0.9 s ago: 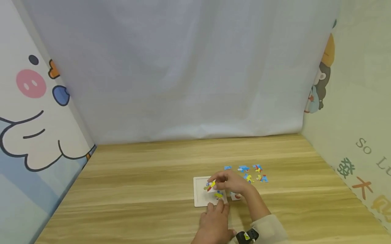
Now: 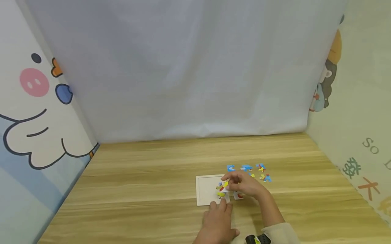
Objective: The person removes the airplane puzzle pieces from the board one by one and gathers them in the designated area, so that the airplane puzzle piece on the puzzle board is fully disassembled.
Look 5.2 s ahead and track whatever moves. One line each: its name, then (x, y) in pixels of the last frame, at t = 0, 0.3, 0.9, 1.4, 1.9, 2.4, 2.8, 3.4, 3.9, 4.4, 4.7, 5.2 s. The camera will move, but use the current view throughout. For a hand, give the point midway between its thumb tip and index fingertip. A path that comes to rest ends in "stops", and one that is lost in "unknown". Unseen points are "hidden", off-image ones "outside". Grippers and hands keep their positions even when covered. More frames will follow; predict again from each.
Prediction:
red, yellow and white puzzle piece: (223, 186) (229, 187) (241, 187) (252, 187) (256, 190) (256, 192) stops
left hand: (230, 212) (230, 212) (230, 212) (230, 212) (230, 212) (230, 212) (230, 212) (231, 214) (222, 208) (210, 201) (206, 196) (205, 192)
right hand: (221, 181) (227, 182) (239, 181) (248, 181) (253, 183) (254, 186) (254, 187) (253, 185) (244, 183) (232, 181) (226, 184) (218, 189)

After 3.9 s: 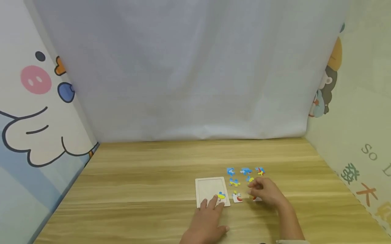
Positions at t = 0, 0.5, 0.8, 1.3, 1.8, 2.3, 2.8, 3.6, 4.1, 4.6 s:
yellow, blue and white corner puzzle piece: (221, 197) (221, 197) (221, 197) (221, 197) (222, 197) (221, 196) (222, 194) (244, 197) (263, 194) hidden
left hand: (222, 210) (210, 203) (205, 198) (205, 194) stops
right hand: (243, 185) (232, 184) (226, 186) (218, 191) (217, 193) (219, 191) (220, 187) (240, 188) (257, 184) unknown

